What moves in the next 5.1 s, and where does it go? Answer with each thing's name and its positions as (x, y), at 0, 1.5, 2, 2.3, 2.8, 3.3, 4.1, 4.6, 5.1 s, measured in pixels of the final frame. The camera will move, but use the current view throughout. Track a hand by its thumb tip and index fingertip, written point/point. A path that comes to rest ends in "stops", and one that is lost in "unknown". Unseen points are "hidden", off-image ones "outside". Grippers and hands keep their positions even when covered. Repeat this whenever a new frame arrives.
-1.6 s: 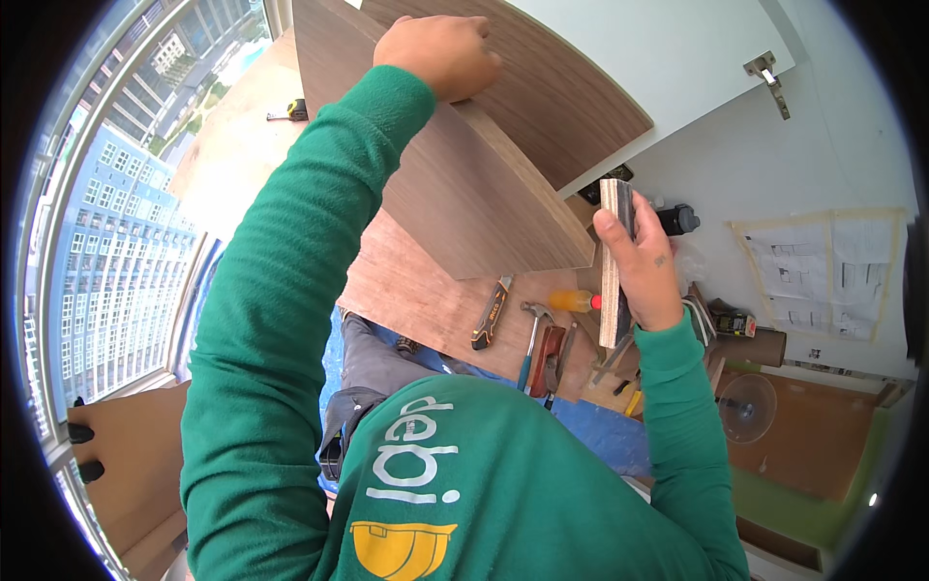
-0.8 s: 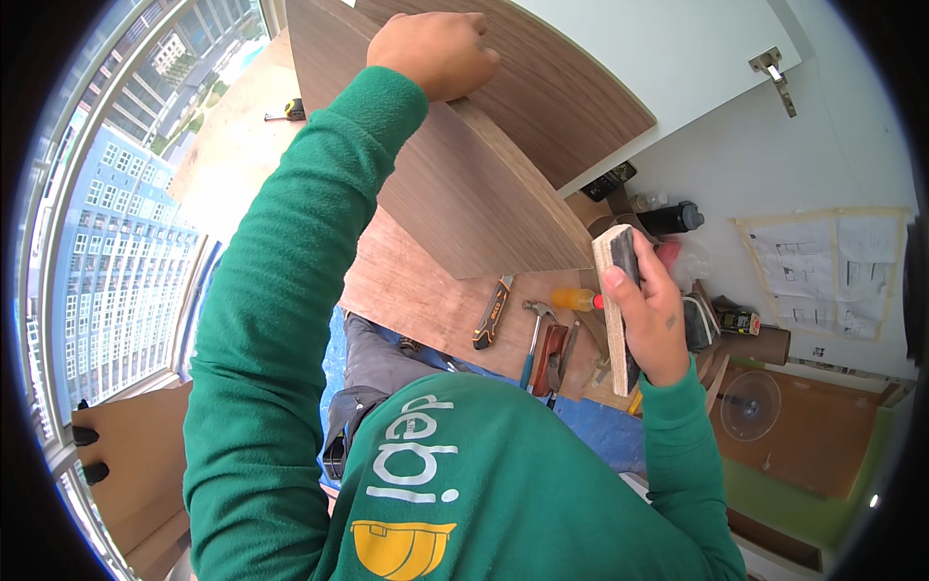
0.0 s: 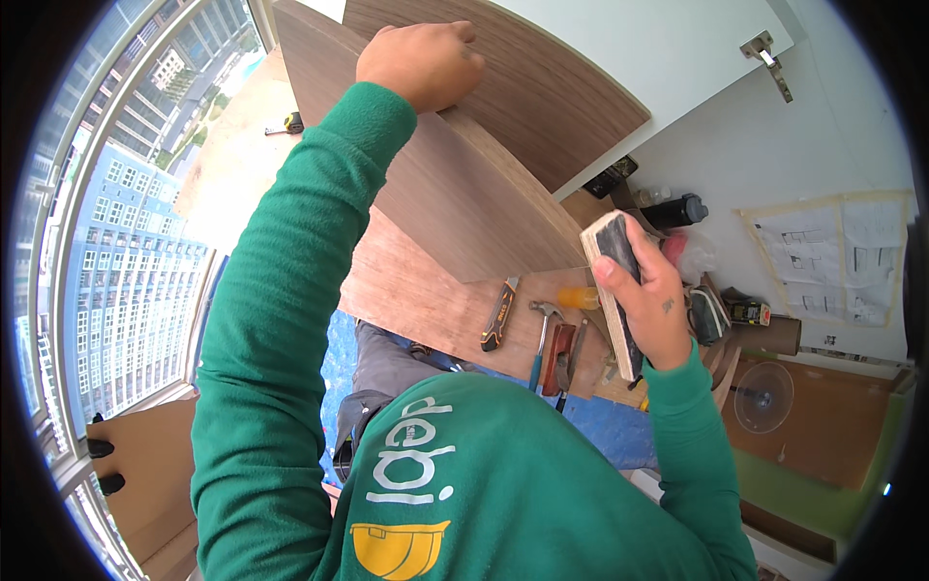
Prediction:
wood-grain panel with white back: hidden (444, 189) (450, 188) (446, 188) (434, 191) (432, 182) (444, 166) (433, 164) (431, 164)
plywood sanding block: (615, 293) (608, 290) (603, 251) (605, 273) (608, 334) (593, 361) stops
right hand: (595, 252)/(603, 214) (588, 239)/(594, 207) (582, 213)/(589, 185) (583, 232)/(595, 197) (618, 289)/(605, 277) (608, 322)/(598, 308) (597, 330)/(595, 308) (595, 328)/(592, 305) (590, 328)/(588, 304)

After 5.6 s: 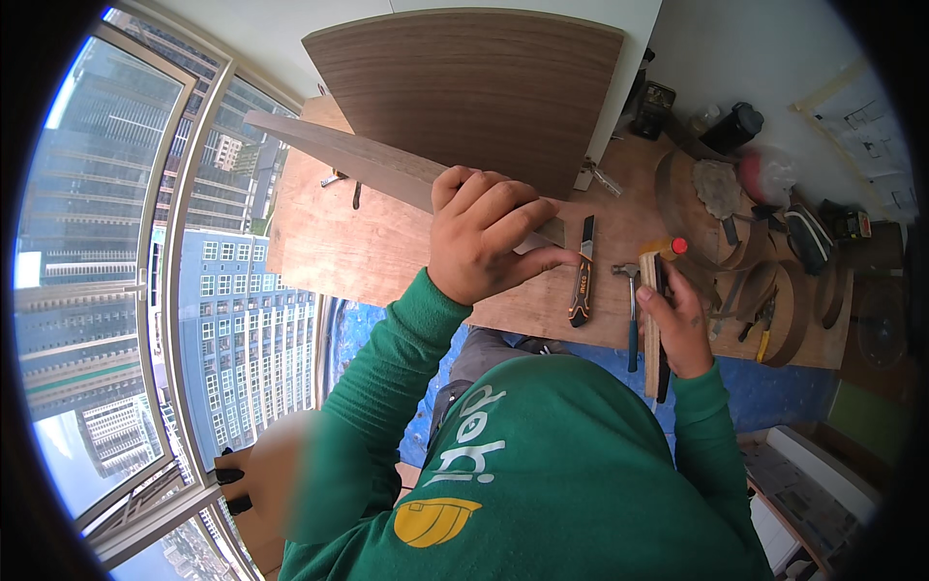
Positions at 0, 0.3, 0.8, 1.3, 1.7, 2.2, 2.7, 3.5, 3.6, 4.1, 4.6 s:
wood-grain panel with white back: (409, 179) (409, 179) (396, 179) (394, 181) (399, 176) (434, 179) (437, 182) (436, 176) (433, 176) (378, 179) (408, 195)
plywood sanding block: (653, 324) (651, 325) (621, 289) (608, 259) (638, 276) (657, 384) (692, 338) (687, 317) (688, 315) (695, 336) (695, 336)
left hand: (569, 264)/(547, 207) (570, 261)/(561, 216) (546, 238)/(518, 169) (546, 241)/(520, 170) (534, 247)/(517, 181) (531, 241)/(559, 216) (533, 246)/(545, 216) (545, 201)/(526, 213) (547, 198)/(526, 208) (538, 229)/(510, 168) (373, 182)/(363, 156)
right hand: (641, 287)/(642, 261) (639, 288)/(642, 255) (635, 244)/(618, 188) (602, 195)/(583, 169) (593, 228)/(583, 213) (631, 355)/(639, 340) (668, 340)/(693, 318) (668, 323)/(689, 301) (670, 323)/(691, 302) (625, 375)/(629, 390) (634, 382)/(635, 381)

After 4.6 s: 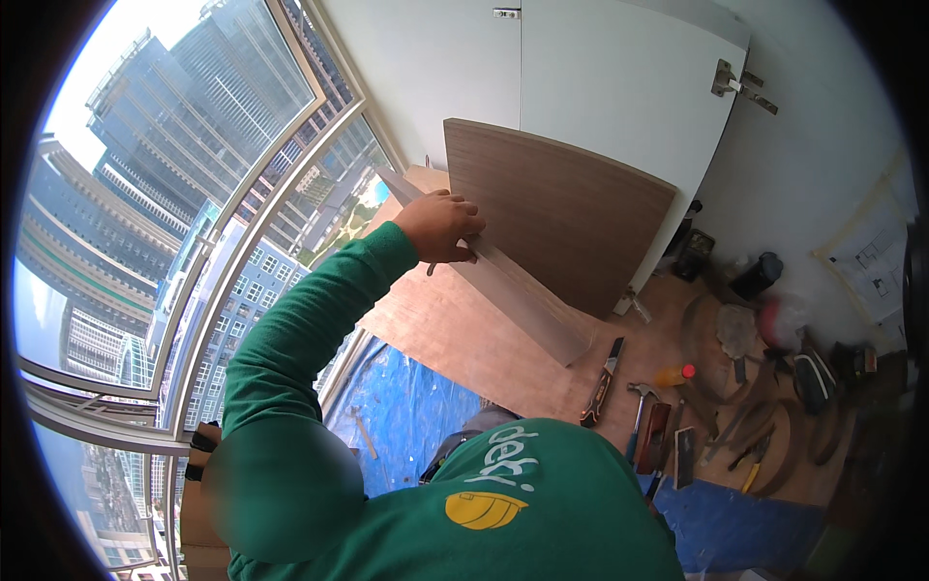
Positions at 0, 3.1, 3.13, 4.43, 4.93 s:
wood-grain panel with white back: (491, 276) (485, 301) (486, 300) (506, 290) (507, 285)
left hand: (468, 256)/(467, 234) (432, 267)/(419, 280) (433, 262)/(420, 272) (509, 198)/(493, 197) (512, 197)/(494, 193)
right hand: (622, 488)/(623, 489) (565, 359)/(569, 337) (566, 355)/(569, 334) (630, 321)/(630, 322) (636, 344)/(638, 346)

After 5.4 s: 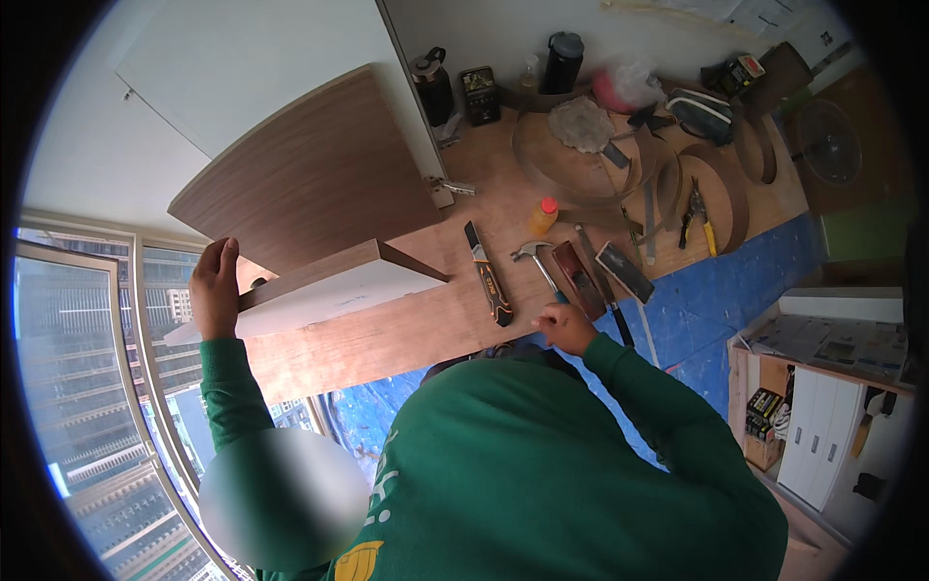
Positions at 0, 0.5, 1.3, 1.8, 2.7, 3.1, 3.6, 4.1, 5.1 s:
wood-grain panel with white back: (319, 290) (316, 300) (268, 316) (259, 316) stops
claw hammer with blue handle: (550, 280) (550, 280) (548, 269) (545, 305) (408, 394) (376, 385) (400, 403) (343, 398) (326, 456)
left hand: (230, 239)/(228, 240) (307, 264)/(293, 241) (380, 289)/(350, 248) (378, 278)/(368, 239) (385, 272)/(368, 247) stops
right hand: (539, 326)/(538, 326) (570, 281)/(569, 278) (553, 284)/(560, 278) (555, 278)/(545, 283) (483, 321)/(467, 317) (475, 324)/(460, 320) (479, 321)/(480, 287) (470, 308)/(465, 293) (477, 327)/(468, 309)

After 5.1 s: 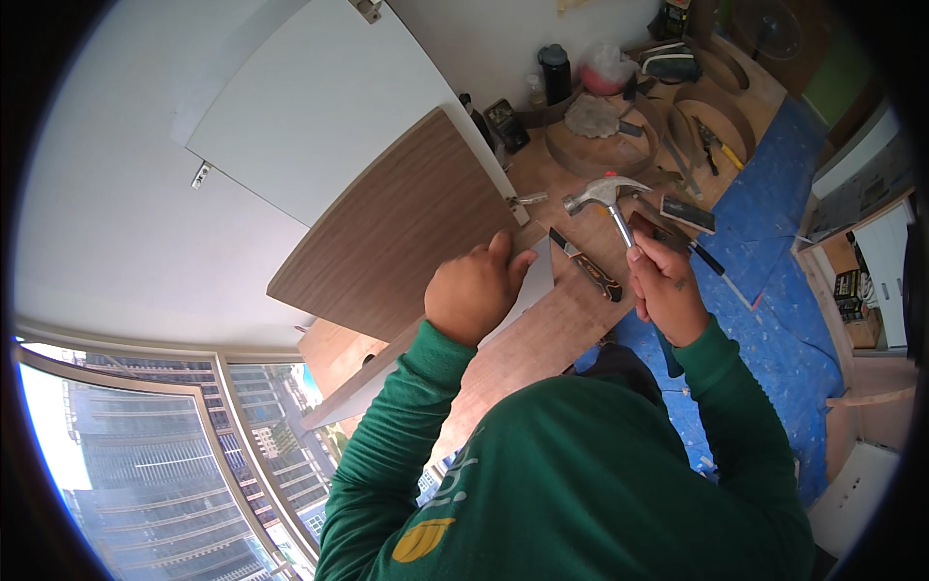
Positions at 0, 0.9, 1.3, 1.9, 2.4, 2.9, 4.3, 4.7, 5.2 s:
wood-grain panel with white back: (412, 340) (459, 293) (473, 297) (478, 280) (476, 277) (471, 284) (469, 286) (466, 287) (457, 291)
claw hammer with blue handle: (636, 261) (632, 263) (617, 257) (627, 256) stops
metal file with black handle: (691, 244) (691, 244) (691, 244) (691, 244) (691, 244) (691, 244) (678, 239) (679, 235) (674, 230)
left hand: (528, 256)/(501, 247) (512, 277)/(535, 233) (537, 255)/(523, 240) (529, 257)/(515, 238) (529, 255)/(512, 238) (528, 253)/(518, 239) stops
right hand: (623, 257)/(606, 253) (630, 274)/(631, 270) (619, 270)/(617, 265) (642, 242)/(646, 242) (695, 233)/(694, 229) (686, 235)/(686, 211) (705, 286)/(705, 277) (703, 275)/(703, 273) (698, 269)/(704, 266)

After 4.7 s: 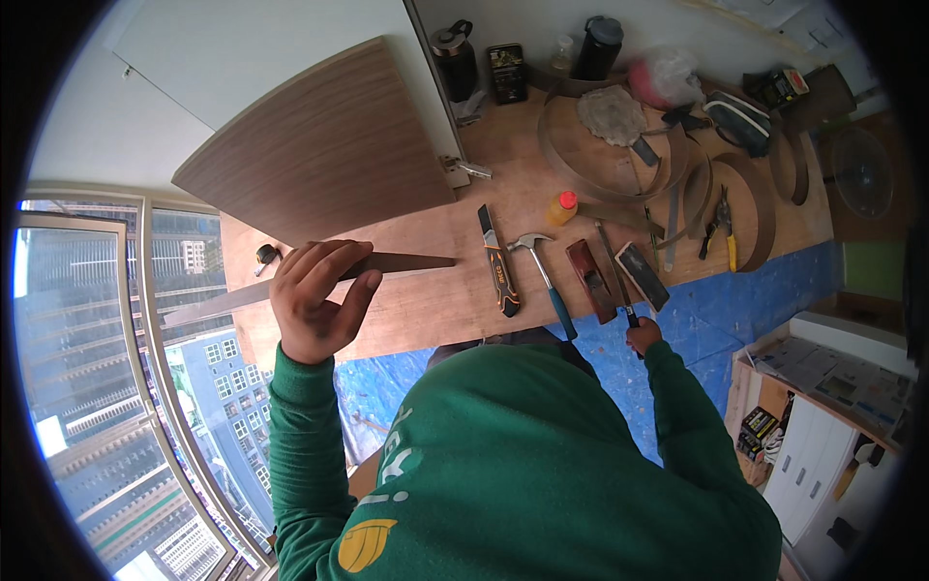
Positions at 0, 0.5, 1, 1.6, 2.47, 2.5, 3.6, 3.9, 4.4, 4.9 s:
wood-grain panel with white back: (276, 292) (271, 289) (268, 290) (302, 276) (311, 266) (311, 266) (305, 282) (299, 291) (295, 287) (290, 298)
metal file with black handle: (621, 288) (608, 282) (580, 314) (448, 262) (366, 236) (364, 227) (395, 249) (381, 200) (374, 203) (367, 204)
left hand: (374, 270)/(364, 247) (376, 271)/(366, 245) (377, 266)/(368, 239) (303, 193)/(302, 213) (300, 170)/(308, 189) (299, 170)/(307, 189) (280, 187)/(280, 169) (249, 191)/(252, 169) (233, 198)/(251, 173) (230, 213)/(246, 184)
right hand: (625, 332)/(627, 331) (624, 324)/(632, 325) (637, 323)/(643, 330) (556, 259)/(551, 267) (477, 213)/(506, 232) (469, 210)/(498, 229) (478, 236)/(513, 281) (435, 222)/(478, 265) (419, 224)/(475, 263) (402, 227)/(459, 264)

